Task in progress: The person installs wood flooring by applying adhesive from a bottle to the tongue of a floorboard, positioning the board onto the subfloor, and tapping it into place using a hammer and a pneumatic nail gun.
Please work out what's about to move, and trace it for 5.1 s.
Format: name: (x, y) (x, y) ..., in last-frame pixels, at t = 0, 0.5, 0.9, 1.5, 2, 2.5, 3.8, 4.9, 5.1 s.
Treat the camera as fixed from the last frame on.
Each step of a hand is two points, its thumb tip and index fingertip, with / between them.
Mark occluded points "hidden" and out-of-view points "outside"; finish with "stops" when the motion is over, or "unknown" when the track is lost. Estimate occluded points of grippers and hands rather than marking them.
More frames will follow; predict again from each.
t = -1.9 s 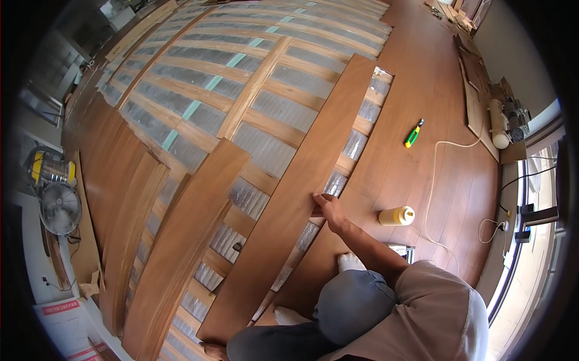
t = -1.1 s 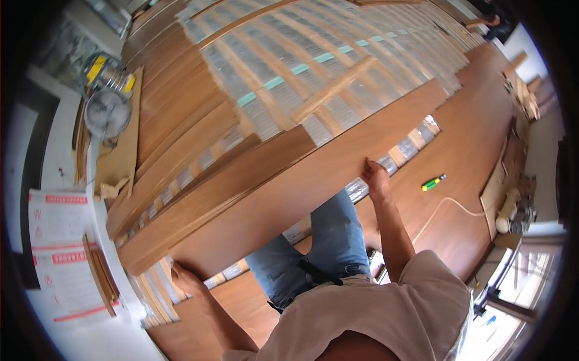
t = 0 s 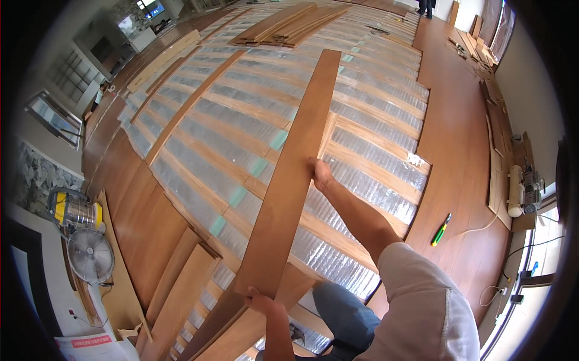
long brown floorboard: (291, 176) (273, 146) (270, 162) stops
long brown floorboards: (253, 327) (253, 327) (253, 327) (253, 327) (253, 327) (253, 327) (253, 327) outside (258, 355)
left hand: (249, 287)/(250, 287) (238, 230)/(240, 229) (220, 232)/(224, 228) outside outside outside outside outside outside
right hand: (310, 159)/(305, 159) (312, 200)/(310, 200) (373, 284)/(372, 286) (361, 271)/(361, 270) (414, 286)/(418, 277) (409, 261)/(412, 254) (328, 246)/(329, 243) (350, 305)/(355, 304) (347, 301)/(348, 296)

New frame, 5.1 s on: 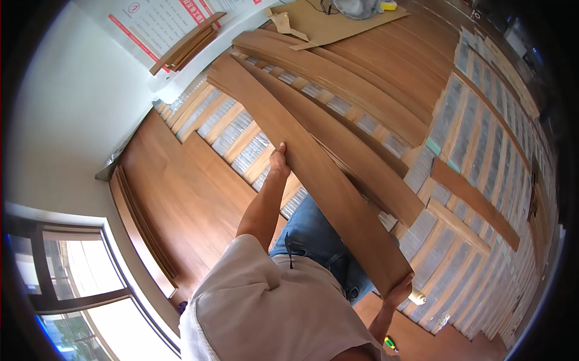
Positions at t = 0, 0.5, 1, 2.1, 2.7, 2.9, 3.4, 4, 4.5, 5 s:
long brown floorboards: (315, 173) (329, 140) (330, 145) (324, 144) (319, 144) (316, 152) (313, 158) (293, 197) (255, 215) (239, 209)
left hand: (284, 142)/(289, 141) (299, 124)/(302, 122) (292, 167)/(293, 170) (283, 189)/(280, 191) (278, 188)/(279, 192) (283, 152)/(283, 159) (280, 127)/(287, 126) (255, 190)/(265, 187) (207, 209)/(216, 203) (192, 204)/(200, 199)
right hand: (415, 274)/(406, 273) (433, 227)/(425, 230) (426, 208)/(423, 220) (415, 196)/(409, 205) (422, 209)/(414, 214) (422, 219)/(415, 219) (419, 247)/(408, 252) (429, 277)/(418, 281) (393, 250)/(392, 256) (363, 235)/(367, 242)

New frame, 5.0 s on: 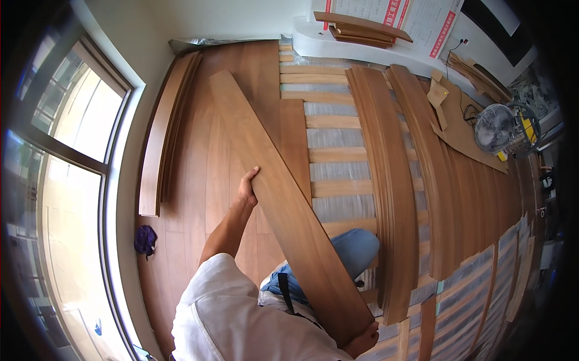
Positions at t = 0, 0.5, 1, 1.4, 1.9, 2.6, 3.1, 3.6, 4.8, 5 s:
long brown floorboards: (282, 200) (285, 216) (264, 280) (201, 287) (189, 234) (176, 247) (180, 240) (181, 232) (192, 179) (192, 179)
left hand: (257, 167)/(266, 167) (245, 180)/(261, 183) (260, 351)/(265, 337) outside/(216, 353) (181, 336)/(191, 331) (167, 321)/(173, 316) (174, 314)/(180, 310) (180, 312)/(186, 312) (200, 274)/(201, 276) (203, 261)/(204, 262)
right hand: (379, 321)/(369, 324) (383, 321)/(371, 312) outside/(315, 354) outside/(229, 360) (260, 324)/(254, 319) (370, 259)/(369, 260) (366, 255)/(366, 256) (340, 255)/(340, 253) (367, 317)/(364, 316) (378, 321)/(375, 319)

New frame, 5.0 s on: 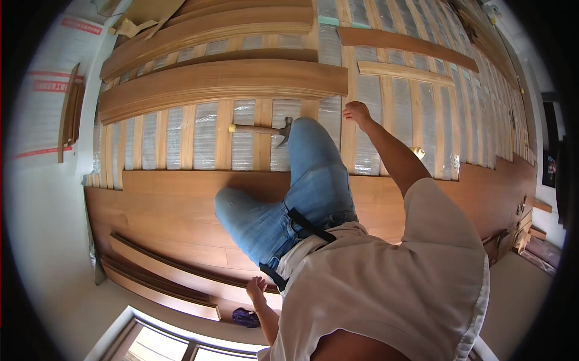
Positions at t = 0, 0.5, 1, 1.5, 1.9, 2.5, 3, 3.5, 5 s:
long brown floorboards: (222, 77) (218, 81) (215, 83) (227, 109) (221, 155) (197, 205) (192, 214) (231, 271) (199, 276)
left hand: (252, 276)/(256, 275) (206, 225)/(209, 224) (213, 103)/(218, 109) (187, 106)/(193, 105) (206, 165)/(212, 161) (174, 225)/(178, 216) (162, 236)/(165, 228) (263, 290)/(264, 274) (286, 294)/(287, 293)
right hand: (347, 104)/(345, 107) (341, 75)/(341, 83) (350, 77)/(347, 81) (383, 102)/(373, 117) (403, 121)/(391, 136) (334, 140)/(329, 150) (302, 172)/(297, 176) (298, 311)/(290, 297) (330, 113)/(327, 113)

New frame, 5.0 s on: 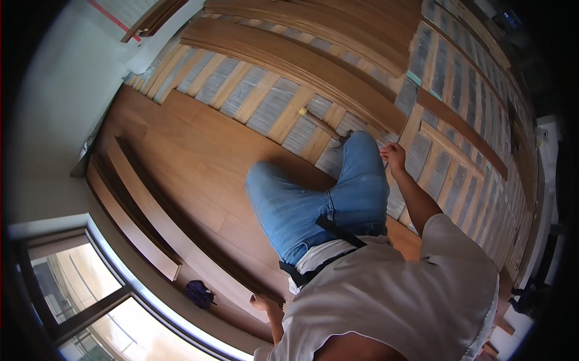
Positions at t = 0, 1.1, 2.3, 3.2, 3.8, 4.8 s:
long brown floorboards: (176, 233) (166, 226) (166, 226) (166, 226) (166, 226) hidden
long brown floorboards: (299, 63) (296, 70) (306, 81) (216, 155) (223, 204) (178, 249)
left hand: (255, 294)/(256, 294) (248, 214)/(245, 217) (286, 84)/(289, 85) (185, 161)/(191, 153) (189, 228)/(198, 206) (265, 322)/(265, 317)
right hand: (386, 145)/(382, 144) (390, 123)/(388, 126) (440, 163)/(430, 169) (383, 155)/(374, 159) (330, 257)/(323, 245) (277, 167)/(278, 168)

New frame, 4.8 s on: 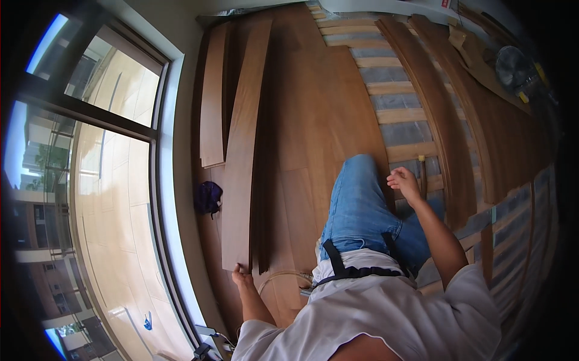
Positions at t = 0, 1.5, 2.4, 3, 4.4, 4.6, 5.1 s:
long brown floorboards: (242, 144) (274, 94) stops
long brown floorboards: (443, 117) (421, 128) (425, 131) (429, 141) (349, 134) (338, 157) (266, 192)
left hand: (235, 264)/(238, 261) (358, 153)/(354, 152) (445, 131)/(432, 138) (441, 119)/(438, 120) (303, 79)/(317, 78) (303, 138)/(319, 133) (252, 293)/(260, 277)
right hand: (393, 174)/(391, 175) (456, 220)/(450, 227) (458, 233)/(456, 238) (472, 268)/(461, 266) (444, 254)/(433, 241) (414, 272)/(396, 251) (283, 289)/(279, 284)

